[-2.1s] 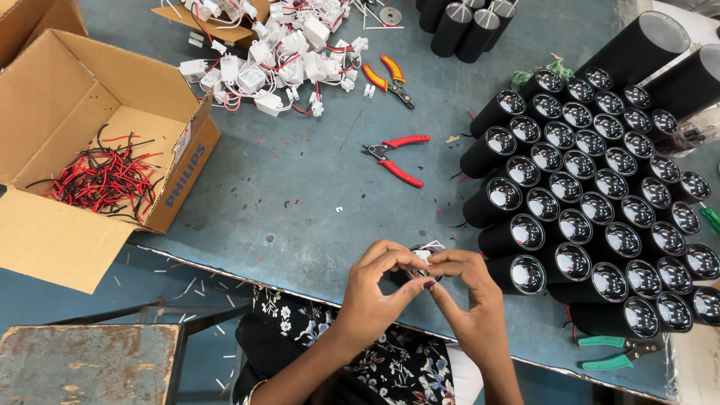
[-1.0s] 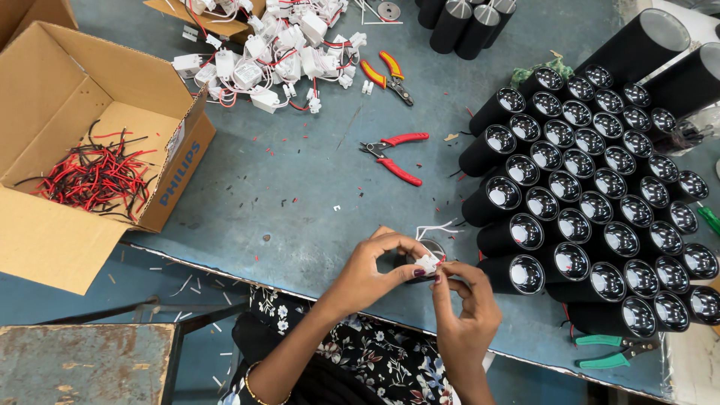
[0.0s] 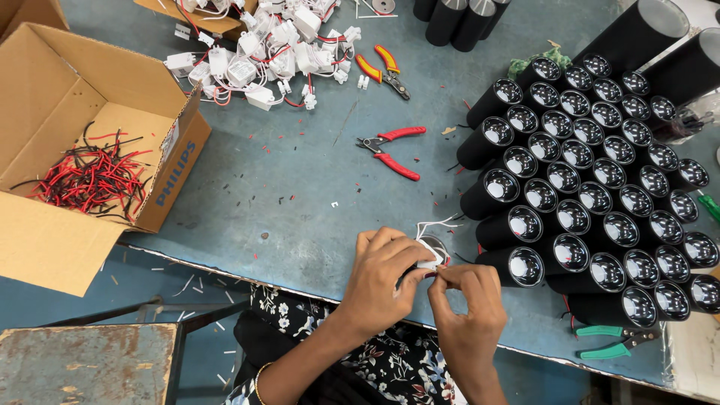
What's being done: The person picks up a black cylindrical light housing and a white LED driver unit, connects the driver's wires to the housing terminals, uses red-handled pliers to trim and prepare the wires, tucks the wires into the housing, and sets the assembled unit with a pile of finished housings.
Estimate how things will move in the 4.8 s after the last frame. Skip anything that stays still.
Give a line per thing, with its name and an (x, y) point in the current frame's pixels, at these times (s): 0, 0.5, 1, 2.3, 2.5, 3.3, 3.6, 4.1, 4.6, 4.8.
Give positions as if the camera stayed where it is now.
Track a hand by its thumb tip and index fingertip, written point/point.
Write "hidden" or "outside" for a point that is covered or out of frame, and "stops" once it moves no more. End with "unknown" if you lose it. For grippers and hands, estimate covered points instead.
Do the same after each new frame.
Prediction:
black cylindrical light housing: (425, 258) (428, 254) (420, 258) (412, 259) (410, 258) (421, 261) stops
left hand: (421, 273)/(431, 261) (424, 269)/(435, 257) (415, 262)/(426, 243) (421, 284)/(433, 235) (420, 283)/(428, 234) (426, 285)/(422, 258) (421, 285)/(420, 262) (417, 282)/(416, 267) (413, 286)/(413, 269) (410, 287)/(413, 270)
right hand: (437, 277)/(443, 273) (448, 278)/(445, 270) (441, 274)/(442, 247) (428, 273)/(432, 258) (424, 274)/(430, 263) (445, 278)/(429, 260) (441, 278)/(435, 248) (435, 279)/(434, 261) (431, 279)/(428, 266) (429, 278)/(426, 265)

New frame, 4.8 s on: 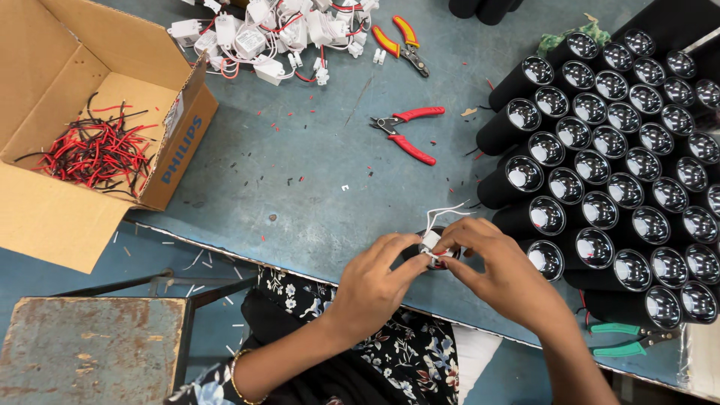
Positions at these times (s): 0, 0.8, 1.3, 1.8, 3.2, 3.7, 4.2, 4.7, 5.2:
black cylindrical light housing: (430, 249) (442, 239) (441, 237) (433, 244) (430, 247) (426, 244) (426, 246) (426, 244) (428, 251)
left hand: (421, 274)/(425, 257) (417, 270)/(428, 245) (424, 263)/(426, 242) (434, 249)/(438, 234) (420, 248)/(439, 214) (431, 254)/(445, 212) (434, 255)/(445, 219) (436, 255)/(449, 220) (444, 266)/(448, 235)
right hand: (442, 266)/(439, 252) (447, 261)/(449, 249) (441, 259)/(447, 255) (441, 254)/(450, 232) (441, 261)/(450, 241) (442, 259)/(451, 246) (444, 255)/(453, 247) (454, 247)/(452, 243) (479, 236)/(453, 238)

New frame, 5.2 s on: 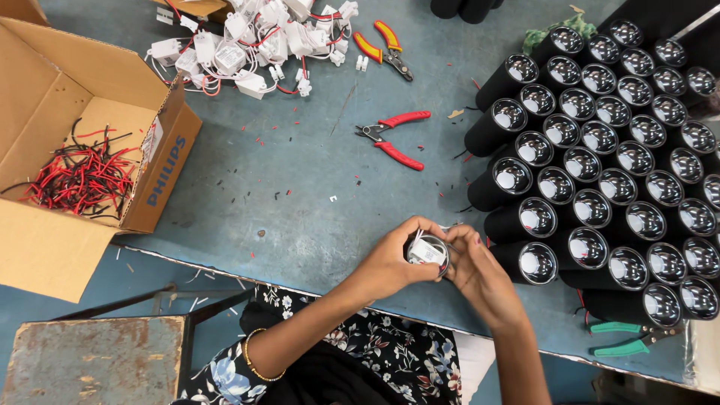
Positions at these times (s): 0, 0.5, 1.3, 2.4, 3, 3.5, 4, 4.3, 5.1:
black cylindrical light housing: (423, 255) (426, 270) (422, 269) (412, 266) (415, 260) (412, 263) (404, 264) stops
white LED driver with wires: (425, 252) (427, 269) (422, 261) (416, 260) (419, 257) (418, 259) (402, 262) (400, 265) (414, 261)
left hand: (439, 270)/(442, 238) (442, 284)/(433, 253) (437, 277)/(439, 250) (418, 266)/(427, 241) (419, 265)/(434, 243) (427, 274)/(431, 265) (418, 273)/(424, 275) (418, 278)/(425, 277) (411, 261)/(425, 233)
right hand: (474, 237)/(447, 240) (466, 271)/(446, 270) (460, 268)/(442, 263) (434, 293)/(429, 279) (443, 288)/(440, 274) (433, 281)/(440, 259) (425, 283)/(436, 270) (422, 285)/(434, 271) (420, 280)/(429, 264)

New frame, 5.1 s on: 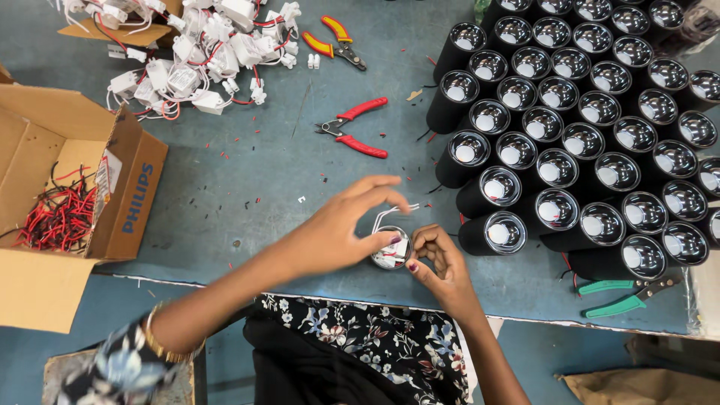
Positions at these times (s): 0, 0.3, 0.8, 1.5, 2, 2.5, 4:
left hand: (391, 248)/(402, 218) (390, 290)/(398, 262) (374, 270)/(398, 256) (364, 262)/(396, 262) (367, 260)/(408, 253) (347, 263)/(393, 259) (379, 233)/(356, 176)
right hand: (408, 265)/(416, 248) (409, 268)/(413, 251) (406, 270)/(412, 250) (402, 274)/(407, 251) (402, 273)/(408, 254) (403, 270)/(409, 251) (417, 249)/(430, 207)

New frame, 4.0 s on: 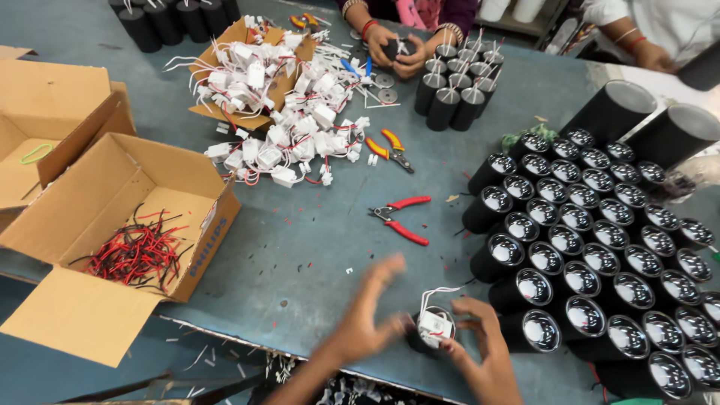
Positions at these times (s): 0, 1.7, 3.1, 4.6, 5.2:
round black end cap: (387, 96) hidden (454, 248) (447, 282) (442, 287)
left hand: (409, 317)/(395, 261) (403, 137)/(421, 140) (431, 238)/(446, 243) (438, 271)/(446, 275) (445, 277)/(449, 281)
right hand: (442, 340)/(456, 300) (436, 392)/outside (454, 291)/(447, 283) (453, 289)/(467, 277) (453, 299)/(458, 286)

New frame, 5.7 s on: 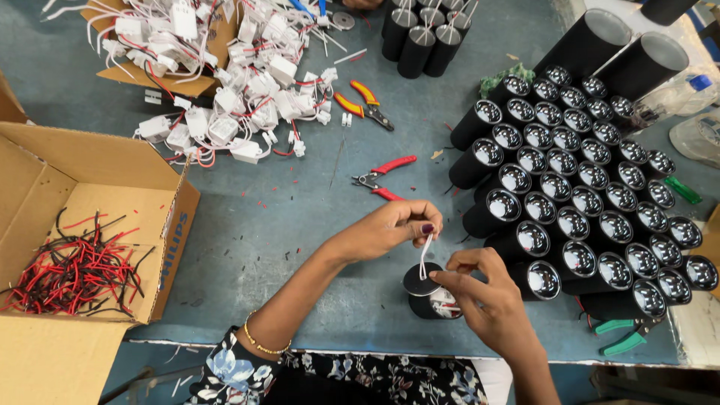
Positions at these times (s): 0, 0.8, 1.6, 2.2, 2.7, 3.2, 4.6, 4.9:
black cylindrical light housing: (431, 301) (443, 310) (455, 322) (458, 324) (459, 325) (460, 326) (448, 324) (441, 322)
white LED driver with wires: (443, 299) hidden (454, 310) (456, 323) hidden hidden hidden hidden
round black end cap: (423, 279) (455, 314) (472, 332) (473, 324) (473, 324) (472, 324) (477, 324) (479, 325)
left hand: (433, 228)/(435, 234) (431, 340)/(483, 296) (450, 359)/(481, 313) (454, 363)/(493, 314) (454, 368)/(485, 324) (455, 369)/(481, 323) (456, 357)/(504, 325) (464, 328)/(506, 322)
right hand: (449, 285)/(438, 271) (477, 326)/(473, 315) (468, 360)/(472, 308) (475, 351)/(478, 302) (476, 351)/(477, 305) (474, 352)/(470, 300) (468, 346)/(489, 310) (466, 341)/(497, 320)

